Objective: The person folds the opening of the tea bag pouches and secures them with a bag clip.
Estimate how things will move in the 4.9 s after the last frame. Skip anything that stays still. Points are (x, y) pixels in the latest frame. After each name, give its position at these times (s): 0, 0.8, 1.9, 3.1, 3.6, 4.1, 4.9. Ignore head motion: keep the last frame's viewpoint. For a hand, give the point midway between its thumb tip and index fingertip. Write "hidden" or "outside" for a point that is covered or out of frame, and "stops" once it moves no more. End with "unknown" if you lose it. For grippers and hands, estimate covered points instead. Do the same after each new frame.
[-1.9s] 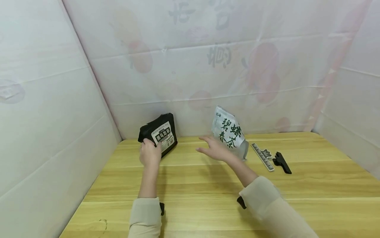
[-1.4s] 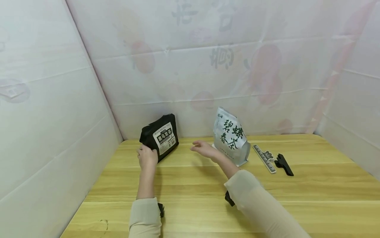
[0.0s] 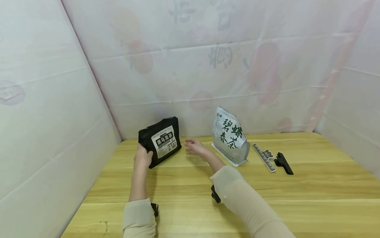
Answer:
black oolong tea pouch: (161, 141) (162, 142) (170, 145) (179, 147) (180, 147) (182, 148) (185, 149)
left hand: (148, 149) (150, 151) (160, 152) (169, 152) (169, 152) (171, 152) (173, 153)
right hand: (190, 143) (185, 139) (194, 142) (205, 143) (206, 144) (210, 145) (212, 145)

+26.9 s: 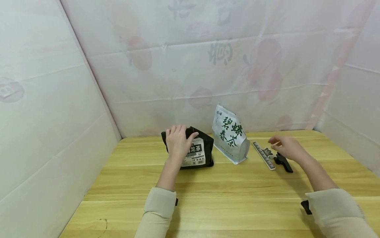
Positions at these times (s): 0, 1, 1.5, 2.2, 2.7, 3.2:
black bag clip: (283, 162) (286, 162) (292, 164) (295, 168) (296, 164) (286, 159)
right hand: (277, 145) (290, 161) (295, 160) (302, 165) (303, 162) (292, 157)

